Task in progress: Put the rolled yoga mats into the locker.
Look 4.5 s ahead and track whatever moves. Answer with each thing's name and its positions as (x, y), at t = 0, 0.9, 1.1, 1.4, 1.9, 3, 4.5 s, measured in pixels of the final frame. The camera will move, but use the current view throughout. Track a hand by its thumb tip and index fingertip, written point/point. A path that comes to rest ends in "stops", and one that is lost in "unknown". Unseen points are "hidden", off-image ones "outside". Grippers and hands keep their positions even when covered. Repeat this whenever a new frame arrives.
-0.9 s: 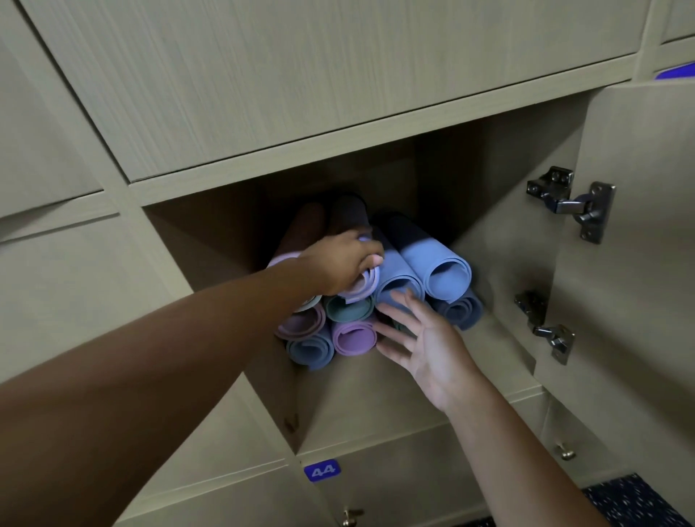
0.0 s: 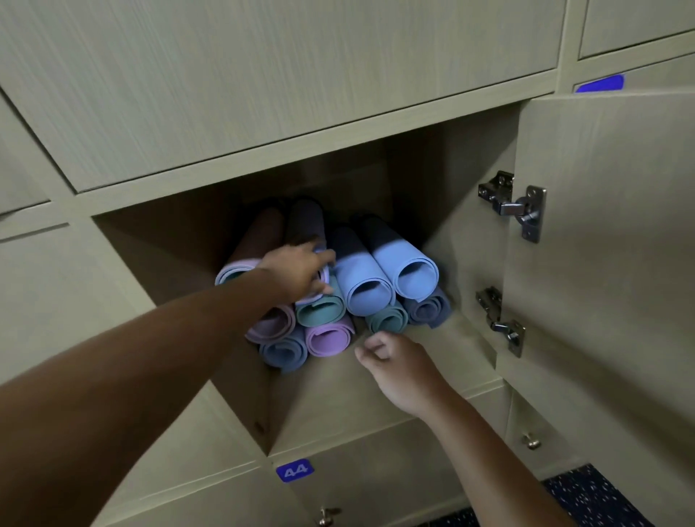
rolled lavender yoga mat: (308, 252) (305, 250) (303, 245) (293, 250) (293, 250) (293, 250) hidden
wooden locker door number 37: (614, 293) (614, 293) (614, 293) (614, 293) (614, 293) outside (371, 277)
left hand: (330, 294)/(330, 260) (330, 282)/(329, 251) (324, 287)/(320, 257) (302, 352)/(292, 337) outside outside outside
right hand: (356, 344)/(362, 348) (365, 362)/(373, 351) (374, 363)/(381, 349) (386, 380)/(390, 359) (507, 512)/(490, 455) unknown

